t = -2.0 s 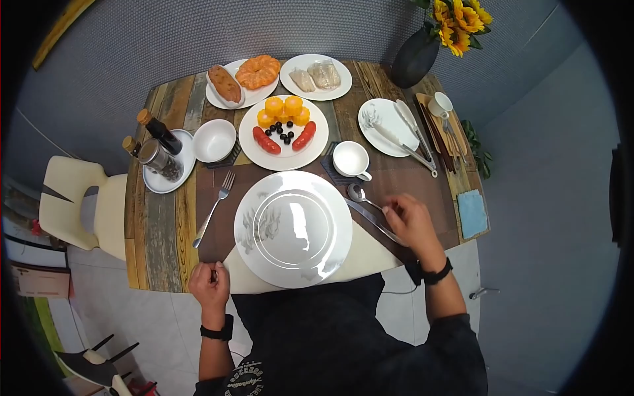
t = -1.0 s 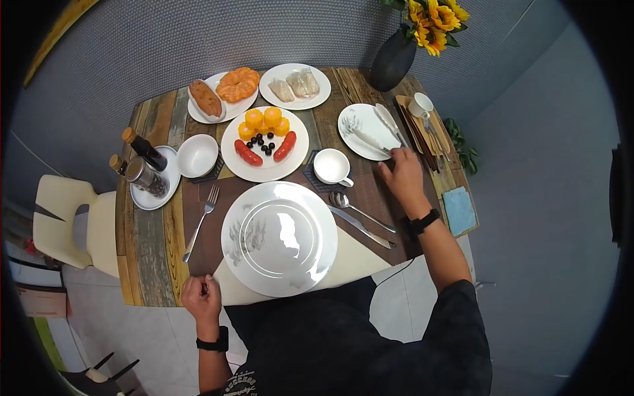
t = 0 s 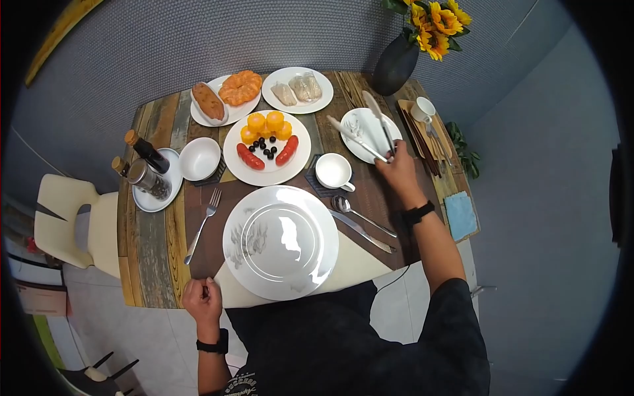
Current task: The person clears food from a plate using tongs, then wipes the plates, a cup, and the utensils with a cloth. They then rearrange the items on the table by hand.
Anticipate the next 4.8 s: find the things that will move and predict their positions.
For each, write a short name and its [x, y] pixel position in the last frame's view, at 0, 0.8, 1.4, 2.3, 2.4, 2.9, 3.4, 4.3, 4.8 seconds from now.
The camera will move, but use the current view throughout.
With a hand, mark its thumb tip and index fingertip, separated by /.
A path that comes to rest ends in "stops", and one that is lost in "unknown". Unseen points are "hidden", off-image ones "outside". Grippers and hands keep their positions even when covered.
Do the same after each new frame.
metal tongs with white tips: [372, 137] [375, 140] [401, 153] [399, 157] stops
small white plate with grey pattern: [371, 136] [382, 136] stops
wide white coffee cup: [333, 171] [333, 171] [333, 171] [333, 171] [334, 171] [336, 155] [335, 144] stops
dark hexagonal coaster: [326, 178] [326, 178] [326, 178] [326, 178] [327, 178] [330, 166] [329, 154] stops
right hand: [378, 162]/[394, 145] [378, 163]/[394, 144] [398, 174]/[417, 162] [350, 198]/[352, 173] [348, 198]/[350, 172] [347, 182]/[349, 159] [345, 168]/[347, 147] stops

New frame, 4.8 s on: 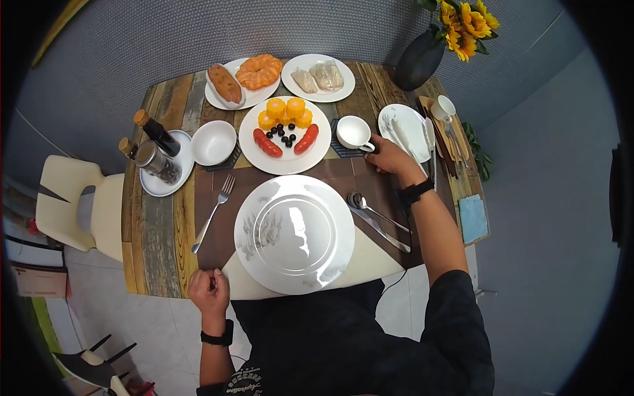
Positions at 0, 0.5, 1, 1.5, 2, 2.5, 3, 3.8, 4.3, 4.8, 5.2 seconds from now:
metal spoon: [376, 212] [376, 212] [376, 212] [376, 212] [376, 212] [376, 212] [376, 212] [375, 190] stops
metal table knife: [378, 229] [378, 229] [378, 229] [378, 229] [378, 229] [378, 229] [378, 229] [378, 229] [381, 219] [363, 223] [360, 213]
right hand: [366, 158]/[367, 136] [379, 167]/[383, 147] [445, 218]/[445, 216] [440, 225]/[437, 233] [440, 225]/[439, 232] [438, 223]/[436, 229] [425, 223]/[427, 222] [394, 229]/[400, 226] [389, 241]/[395, 241] [372, 246]/[377, 249] [377, 225]/[381, 224]

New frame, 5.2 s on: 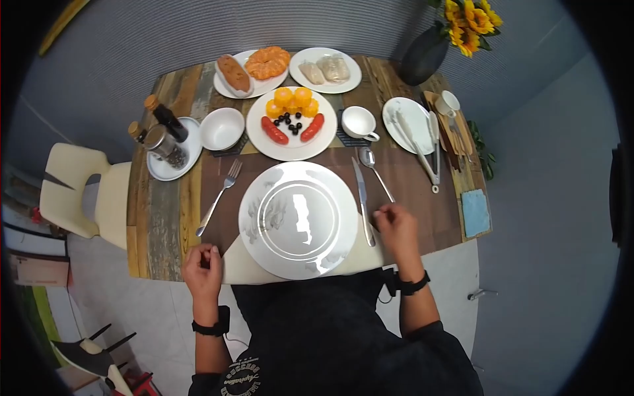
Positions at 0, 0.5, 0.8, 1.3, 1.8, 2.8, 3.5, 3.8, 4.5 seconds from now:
left hand: [214, 248]/[211, 252] [212, 234]/[204, 236] [224, 236]/[214, 244] [223, 241]/[214, 245] stops
right hand: [379, 213]/[384, 212] [391, 214]/[395, 215] [390, 214]/[393, 216] [397, 221]/[401, 218] [385, 217]/[388, 218] [364, 231]/[373, 229] [367, 228]/[373, 222] [364, 224]/[370, 218] [375, 206]/[376, 195]

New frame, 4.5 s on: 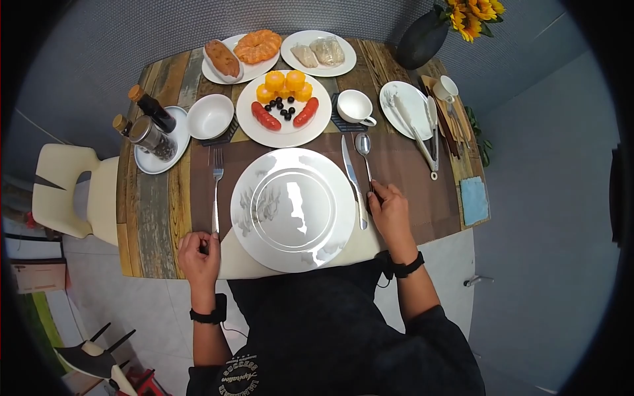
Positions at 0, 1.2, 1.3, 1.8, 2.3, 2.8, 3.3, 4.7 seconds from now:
left hand: [214, 235]/[209, 242] [215, 226]/[206, 235] [215, 227]/[207, 235] [205, 229]/[201, 237] [190, 241]/[190, 252] [189, 244]/[189, 256] [189, 246]/[190, 258] [162, 196]/[135, 185]
right hand: [373, 194]/[374, 182] [410, 209]/[410, 203] stops

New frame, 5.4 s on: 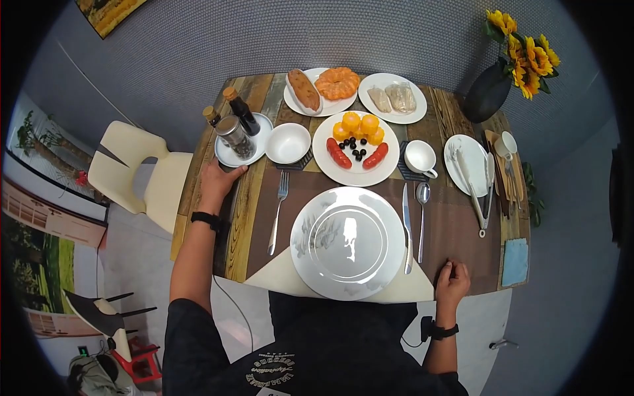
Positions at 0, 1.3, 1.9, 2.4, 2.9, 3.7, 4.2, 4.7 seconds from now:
round white condiment tray: [245, 141] [259, 120] stops
small cork-topped bottle: [215, 121] [236, 100] stops
tall dark sauce bottle with cork: [242, 112] [261, 92] stops
glass pepper grinder: [235, 137] [251, 113] stops
left hand: [245, 169]/[224, 157] [256, 148]/[229, 135] [236, 240]/[230, 248] [239, 245]/[233, 258] [237, 247]/[232, 258] [222, 86]/[211, 82] [234, 88]/[223, 89] [231, 89]/[221, 82]

